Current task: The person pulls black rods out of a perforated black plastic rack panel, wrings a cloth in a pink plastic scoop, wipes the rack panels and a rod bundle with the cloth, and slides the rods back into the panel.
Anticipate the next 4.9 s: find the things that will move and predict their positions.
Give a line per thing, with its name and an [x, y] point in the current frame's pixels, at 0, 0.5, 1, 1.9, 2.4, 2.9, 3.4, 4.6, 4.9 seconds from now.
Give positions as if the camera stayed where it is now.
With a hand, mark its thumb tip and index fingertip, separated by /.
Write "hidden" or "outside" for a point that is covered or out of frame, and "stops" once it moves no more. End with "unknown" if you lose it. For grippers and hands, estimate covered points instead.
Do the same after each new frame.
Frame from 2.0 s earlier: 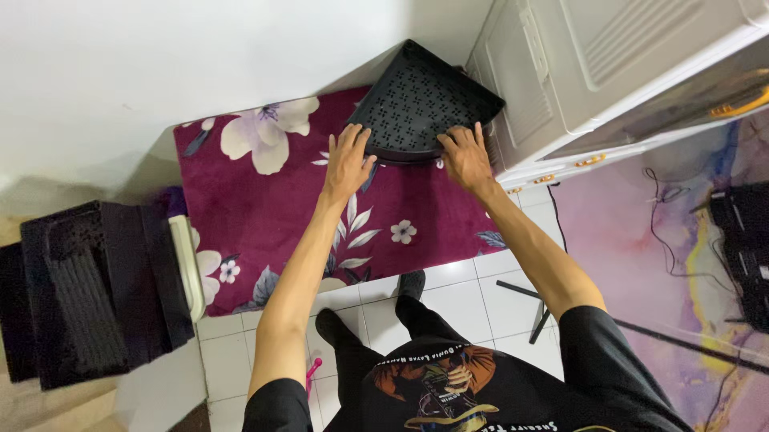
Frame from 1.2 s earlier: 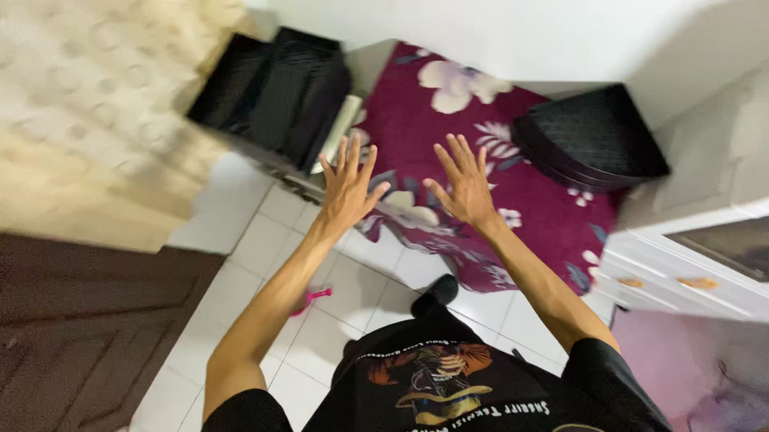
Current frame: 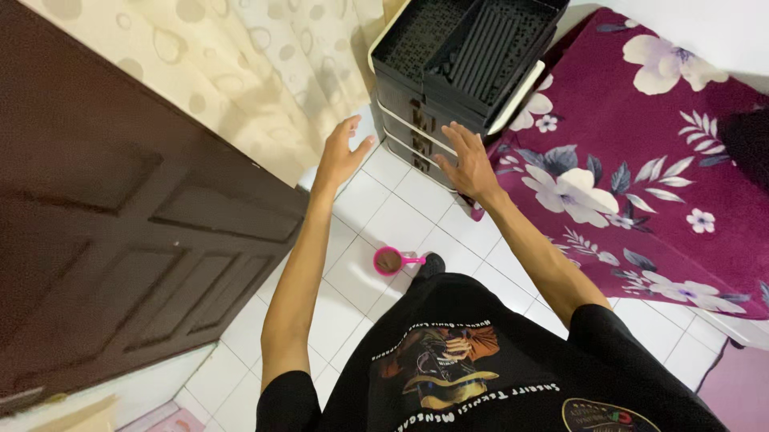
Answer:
black rectangular perforated rack panel: [421, 38] [421, 38] [421, 38] [418, 45] [400, 53] [385, 59] [384, 11] [488, 168] [493, 210]
left hand: [374, 137]/[359, 113] [379, 76]/[368, 60] [384, 44]/[374, 27] [376, 61]/[387, 59] [360, 71]/[371, 62] [339, 85]/[351, 69] [329, 50]/[339, 21] [391, 176]/[384, 147] [416, 251]/[395, 196]
right hand: [437, 156]/[446, 125] [422, 128]/[431, 103] [390, 114]/[403, 104] [387, 109]/[400, 107] [399, 87]/[412, 100] [379, 102]/[406, 92] [394, 80]/[424, 66] [499, 208]/[543, 198] [493, 251]/[542, 250]

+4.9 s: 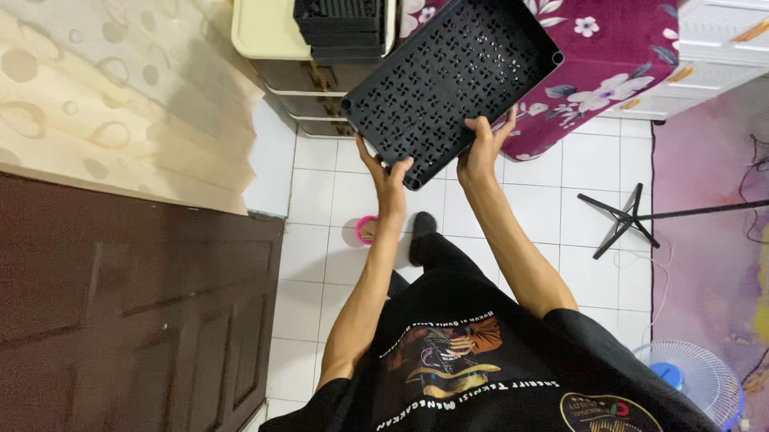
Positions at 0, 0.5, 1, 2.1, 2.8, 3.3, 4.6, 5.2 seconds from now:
black rectangular perforated rack panel: [452, 84] [499, 37] outside outside outside outside stops
left hand: [410, 162]/[359, 131] [433, 87]/[404, 40] outside outside outside outside [420, 101]/[391, 64] [369, 241]/[333, 215]
right hand: [473, 121]/[511, 98] [596, 49]/[593, 45] [598, 12]/[600, 1] outside outside outside [470, 70]/[472, 34] [410, 213]/[406, 178]

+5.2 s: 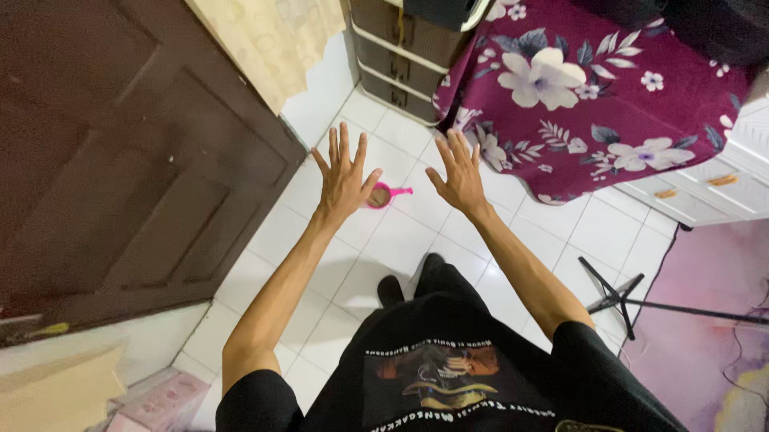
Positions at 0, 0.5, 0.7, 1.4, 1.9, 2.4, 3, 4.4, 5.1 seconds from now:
left hand: [381, 174]/[363, 134] [379, 193]/[358, 156] [379, 196]/[358, 160] [337, 186]/[329, 154] [351, 190]/[349, 168] [371, 195]/[373, 187] [375, 202]/[380, 200] [376, 204]/[374, 199] [371, 204]/[374, 196]
right hand: [426, 168]/[437, 135] [416, 190]/[422, 154] [415, 196]/[418, 160] [382, 196]/[390, 171] [382, 198]/[386, 181] [368, 194]/[368, 187] [374, 203]/[375, 205] [377, 199]/[380, 196] [367, 203]/[367, 203]

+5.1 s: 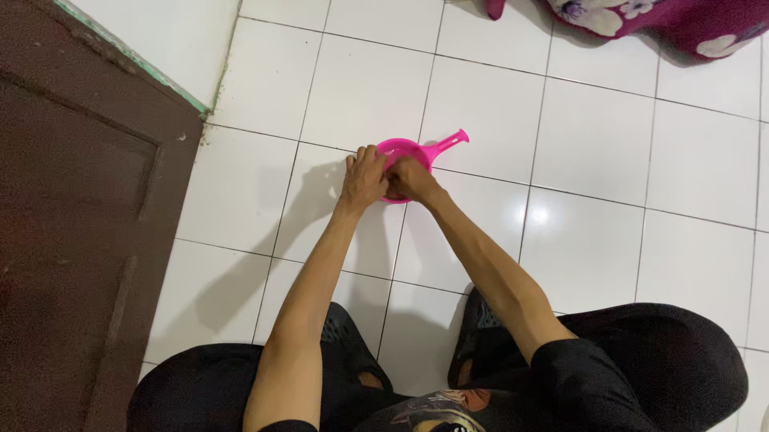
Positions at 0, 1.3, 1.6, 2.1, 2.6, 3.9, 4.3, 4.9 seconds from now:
tan cloth: [395, 180] [393, 161] [400, 164] [394, 166] [397, 169] [402, 163] [401, 162] [389, 183]
left hand: [385, 177]/[386, 159] [402, 162]/[401, 163] [383, 164]/[384, 163] [392, 161]/[395, 170] [385, 162]/[388, 144] [395, 162]/[389, 154] [391, 177]/[387, 143] [378, 177]/[382, 167]
right hand: [381, 176]/[382, 176] [394, 156]/[387, 151] [410, 146]/[407, 146] [400, 164]/[392, 155] [408, 163]/[396, 160] [403, 154]/[397, 159] [407, 158]/[393, 155] [386, 176]/[392, 175]

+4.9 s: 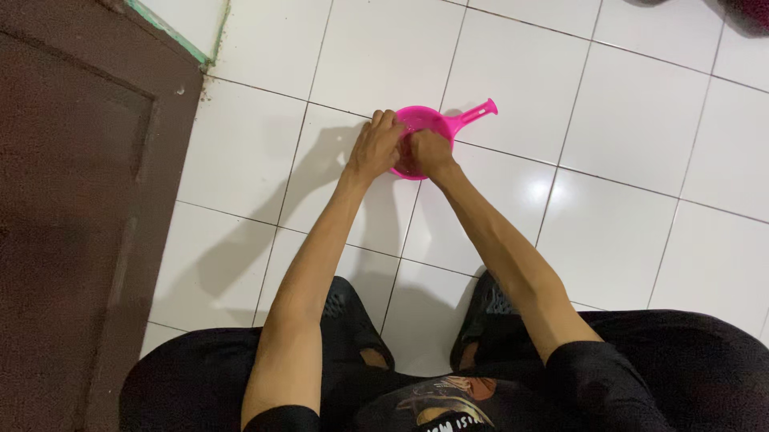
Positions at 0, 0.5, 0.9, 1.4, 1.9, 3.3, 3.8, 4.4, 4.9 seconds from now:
tan cloth: [406, 152] [415, 134] [422, 129] [424, 135] [422, 143] [418, 137] [425, 142] [418, 142] [419, 147]
left hand: [394, 145]/[400, 134] [402, 143]/[404, 134] [404, 133]/[405, 115] [426, 161]/[427, 130] [415, 149]/[415, 143] [419, 121]/[423, 119] [421, 153]/[426, 130] [416, 135]/[418, 129] [409, 147]/[413, 147]
right hand: [403, 144]/[409, 143] [413, 140]/[408, 131] [442, 126]/[423, 123] [433, 137]/[412, 136] [450, 134]/[430, 135] [422, 132]/[432, 130] [435, 129]/[432, 131] [412, 146]/[417, 138] [418, 144]/[423, 141]

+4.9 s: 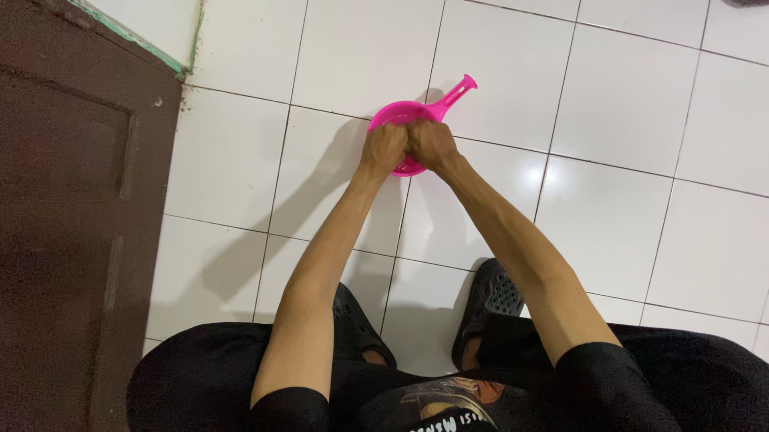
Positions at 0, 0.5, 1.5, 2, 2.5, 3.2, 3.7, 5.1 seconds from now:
left hand: [398, 142]/[401, 142] [401, 150]/[402, 145] [399, 126]/[400, 129] [407, 138]/[402, 142] [403, 145]/[405, 124] [392, 148]/[400, 137] [403, 127]/[410, 125] [391, 151]/[393, 147]

